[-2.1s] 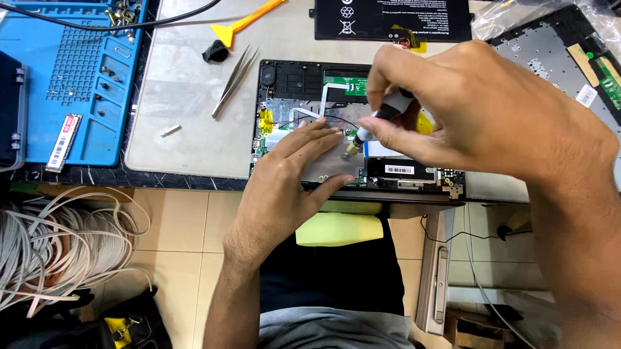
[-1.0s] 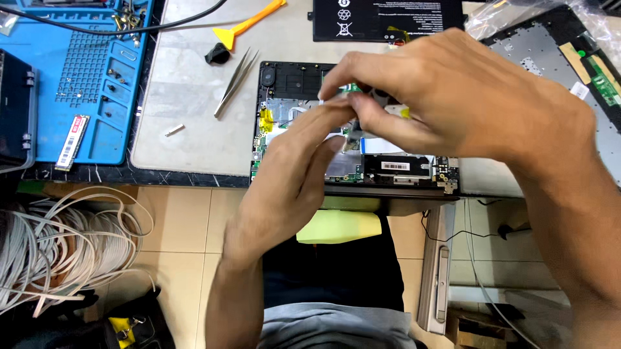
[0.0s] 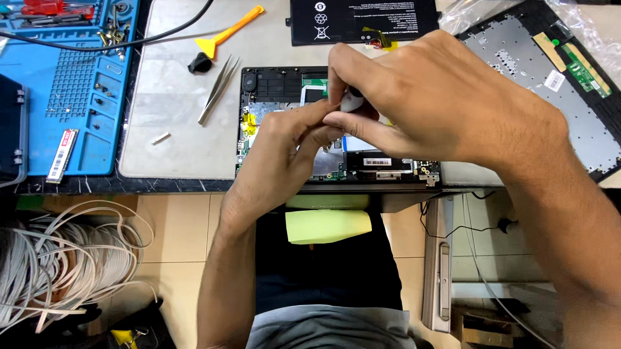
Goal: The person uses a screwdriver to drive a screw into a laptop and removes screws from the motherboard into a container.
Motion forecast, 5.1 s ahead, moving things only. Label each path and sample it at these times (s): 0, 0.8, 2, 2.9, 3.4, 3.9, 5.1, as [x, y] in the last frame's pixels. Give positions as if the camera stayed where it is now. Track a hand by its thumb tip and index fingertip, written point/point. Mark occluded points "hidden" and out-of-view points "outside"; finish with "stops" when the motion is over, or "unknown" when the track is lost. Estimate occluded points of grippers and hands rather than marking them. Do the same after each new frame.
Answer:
black and grey precision screwdriver: [351, 101] [355, 101] [357, 98] [354, 100] [348, 98] [343, 104] [381, 102]
left hand: [340, 123]/[326, 141] [342, 124]/[339, 138] [344, 121]/[350, 132] [344, 132]/[345, 106] [335, 129]/[349, 108] [345, 157]/[304, 86] [329, 172]/[316, 150]
right hand: [337, 120]/[348, 87] [335, 119]/[357, 91] [337, 116]/[358, 88] [338, 113]/[339, 85] [331, 98]/[318, 75] [331, 136]/[329, 87] [354, 125]/[381, 87]

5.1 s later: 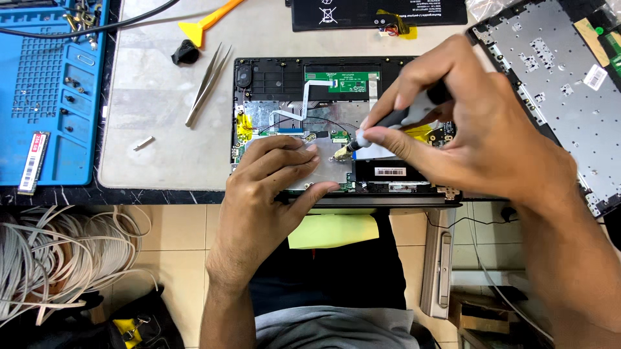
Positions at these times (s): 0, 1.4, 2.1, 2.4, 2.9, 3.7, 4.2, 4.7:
black and grey precision screwdriver: [403, 115] [341, 140] hidden hidden hidden hidden hidden [334, 140]
left hand: [336, 187]/[321, 163] [354, 123]/[326, 122] [341, 114]/[302, 137] [360, 146]/[335, 166] [340, 109]/[299, 133] [350, 127]/[324, 108] [341, 156]/[347, 145] [365, 140]/[332, 100]
right hand: [368, 140]/[404, 97] [317, 92]/[322, 74] [305, 106]/[275, 64] [328, 99]/[308, 69] [331, 103]/[305, 63] [318, 109]/[282, 58] [322, 105]/[278, 52] [325, 88]/[288, 53]

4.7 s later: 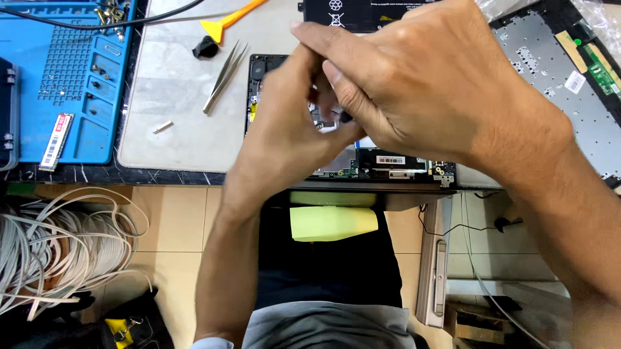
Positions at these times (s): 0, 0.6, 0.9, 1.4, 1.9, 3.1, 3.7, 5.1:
black and grey precision screwdriver: [344, 115] [349, 112] [351, 111] [355, 108] hidden [398, 97] [404, 98] [372, 105]
left hand: [371, 118]/[343, 79] [345, 114]/[320, 104] [355, 99]/[327, 94] [380, 120]/[383, 80] [348, 92]/[342, 100] [341, 174]/[332, 135] [341, 172]/[329, 137] [342, 172]/[336, 144]
right hand: [339, 66]/[308, 36] [343, 82]/[302, 35] [343, 80]/[306, 41] [351, 54]/outside [329, 80]/[296, 19] [373, 108]/[403, 90] [377, 105]/[407, 90] [346, 123]/[367, 98]

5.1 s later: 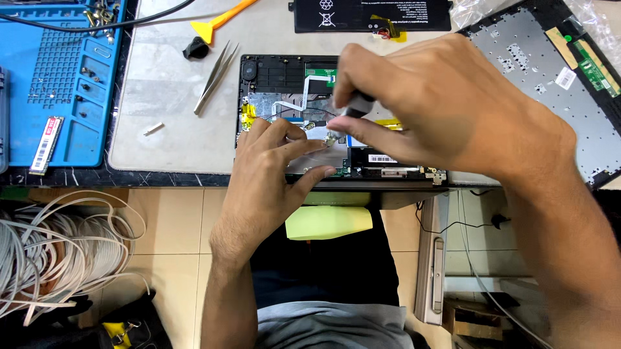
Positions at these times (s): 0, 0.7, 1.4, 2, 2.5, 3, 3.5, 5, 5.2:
black and grey precision screwdriver: [358, 105] [345, 98] [352, 98] [350, 100] [353, 98] [357, 100] [351, 99] [411, 80] [406, 96]
left hand: [333, 171]/[326, 144] [333, 173]/[320, 143] [331, 173]/[321, 136] [330, 172]/[321, 135] [330, 172]/[321, 137] [331, 172]/[320, 136] [330, 172]/[320, 136] [332, 172]/[319, 134] [333, 168]/[324, 138]
right hand: [333, 122]/[353, 97] [367, 115]/[333, 79] [349, 103]/[337, 80] [377, 137]/[330, 89] [353, 114]/[340, 85] [319, 116]/[352, 84] [352, 128]/[343, 78] [394, 89]/[418, 55] [392, 106]/[410, 77]

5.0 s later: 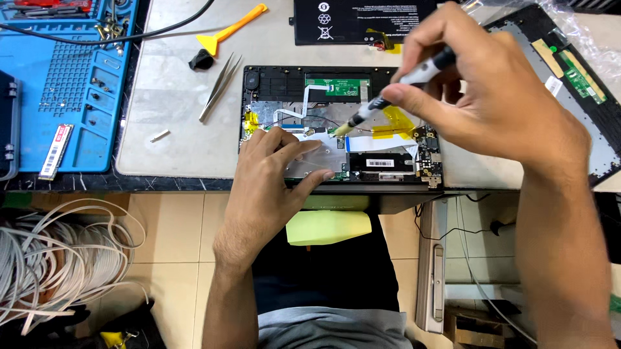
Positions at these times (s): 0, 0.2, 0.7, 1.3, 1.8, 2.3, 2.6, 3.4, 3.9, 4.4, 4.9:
black and grey precision screwdriver: [403, 87] [399, 102] [406, 107] [410, 106] [397, 115] [398, 114] [398, 116] [385, 118] [369, 116] [354, 114] [340, 112]
left hand: [330, 176]/[318, 139] [331, 172]/[322, 143] [327, 160]/[326, 154] [300, 163]/[314, 154] [293, 151]/[307, 140] [330, 164]/[323, 146] [330, 166]/[323, 147] [328, 166]/[331, 152] [338, 124]/[330, 144] [355, 133]/[343, 127] [330, 144]/[327, 144]
right hand: [387, 95]/[408, 64] [386, 112]/[402, 85] [398, 108]/[422, 86] [403, 108]/[427, 86] [391, 117]/[409, 98] [394, 110]/[414, 95] [395, 114]/[413, 100] [376, 126]/[385, 99] [329, 98]/[312, 69] [327, 112]/[312, 69] [326, 138]/[322, 86]

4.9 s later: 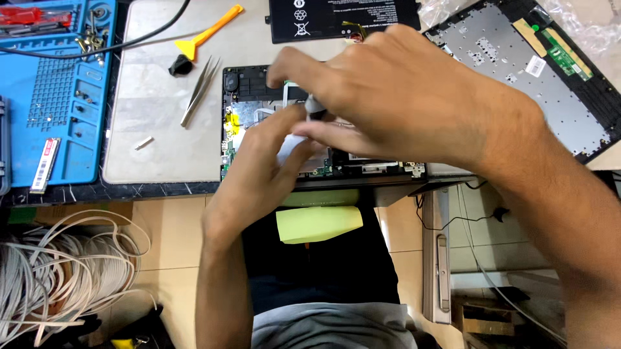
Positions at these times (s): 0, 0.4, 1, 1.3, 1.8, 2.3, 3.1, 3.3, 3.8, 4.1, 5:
black and grey precision screwdriver: [315, 106] [364, 94] [357, 101] [356, 100] [352, 106] [360, 99] [344, 85] [286, 100] [140, 130] [121, 130] [157, 113]
tiny metal screw: hidden hidden hidden hidden hidden hidden [263, 140] [213, 146] [63, 179] [59, 165] hidden
left hand: [310, 139]/[307, 139] [320, 170]/[310, 129] [322, 167]/[309, 145] [322, 167]/[310, 144] [322, 166]/[310, 143] [320, 165]/[308, 139] [260, 143]/[259, 142] [208, 149]/[209, 147] [67, 179]/[62, 179] [58, 167]/[63, 168] [67, 175]/[65, 168]
right hand: [303, 133]/[293, 82] [339, 109]/[363, 73] [336, 115]/[359, 83] [336, 115]/[359, 82] [334, 123]/[352, 88] [341, 113]/[368, 79] [325, 69]/[374, 55] [274, 79]/[319, 70] [126, 119]/[160, 104] [107, 121]/[136, 103] [144, 98]/[180, 84]

